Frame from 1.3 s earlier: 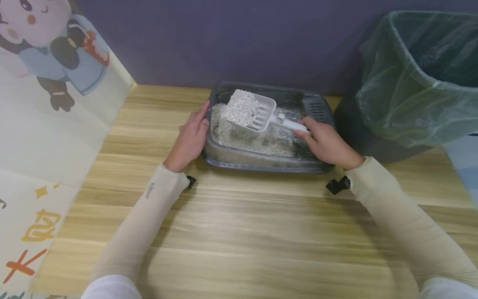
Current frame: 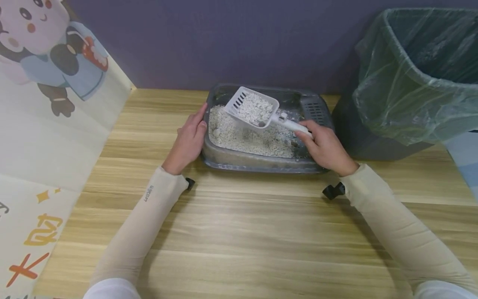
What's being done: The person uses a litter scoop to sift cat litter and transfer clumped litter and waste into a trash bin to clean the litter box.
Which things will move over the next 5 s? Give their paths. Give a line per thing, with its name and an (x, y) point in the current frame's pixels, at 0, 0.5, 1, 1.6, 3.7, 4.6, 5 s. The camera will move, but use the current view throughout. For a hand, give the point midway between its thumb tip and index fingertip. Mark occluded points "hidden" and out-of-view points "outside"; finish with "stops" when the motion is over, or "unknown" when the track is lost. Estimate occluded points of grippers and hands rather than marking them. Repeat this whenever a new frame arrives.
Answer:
white slotted litter scoop: (264, 113) (266, 112) (269, 108) (267, 112) hidden (259, 142) (252, 142)

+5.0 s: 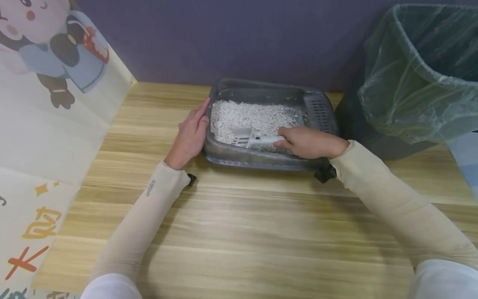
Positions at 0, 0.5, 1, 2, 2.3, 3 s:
white slotted litter scoop: (255, 140) (246, 126) (243, 124) (272, 105) (271, 110) (279, 102)
scoopful of litter clumps: hidden (223, 126) (222, 125) (257, 99) (260, 106) (268, 101)
right hand: (280, 146) (277, 132) (275, 123) (308, 126) (309, 127) (314, 121)

